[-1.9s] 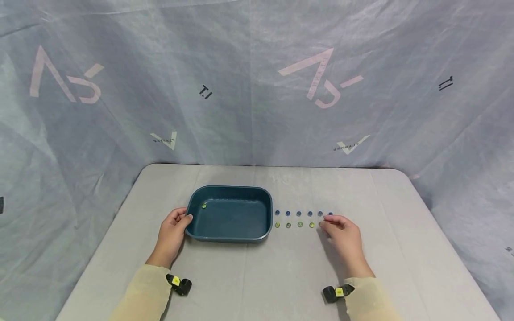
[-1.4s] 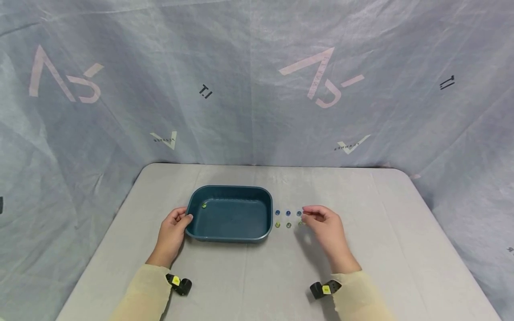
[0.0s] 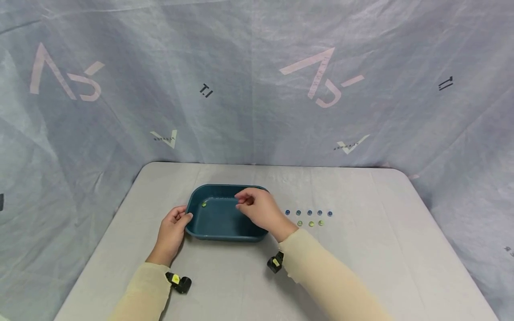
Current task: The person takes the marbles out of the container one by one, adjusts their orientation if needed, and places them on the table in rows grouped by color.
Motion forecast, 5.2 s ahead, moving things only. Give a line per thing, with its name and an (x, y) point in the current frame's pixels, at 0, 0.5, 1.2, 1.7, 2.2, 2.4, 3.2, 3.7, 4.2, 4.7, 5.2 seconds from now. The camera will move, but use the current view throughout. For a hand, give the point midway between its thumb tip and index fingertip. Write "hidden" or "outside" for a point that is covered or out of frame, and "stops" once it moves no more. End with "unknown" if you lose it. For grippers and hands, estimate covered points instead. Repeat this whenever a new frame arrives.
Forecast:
yellow-green glass marble: (204, 204) (204, 204) (204, 204) (204, 204) (204, 204) (204, 205) (202, 211) (202, 211) (202, 211) (209, 208) (217, 204)
right hand: (237, 203) (218, 194) (210, 197) (203, 199) (204, 201) (204, 203) (201, 209) (202, 210) (204, 210) (202, 213) (215, 207)

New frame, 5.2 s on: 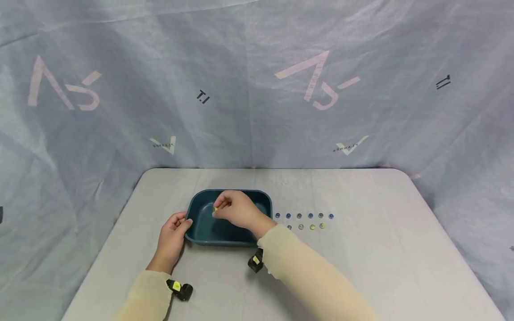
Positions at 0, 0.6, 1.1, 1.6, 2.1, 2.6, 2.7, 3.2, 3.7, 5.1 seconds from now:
yellow-green glass marble: (216, 210) (244, 209) (282, 207) (320, 216) (348, 216) (337, 225) (336, 225) (334, 225) stops
right hand: (214, 212) (242, 210) (282, 208) (322, 216) (349, 216) (339, 225) (338, 225) (336, 225) stops

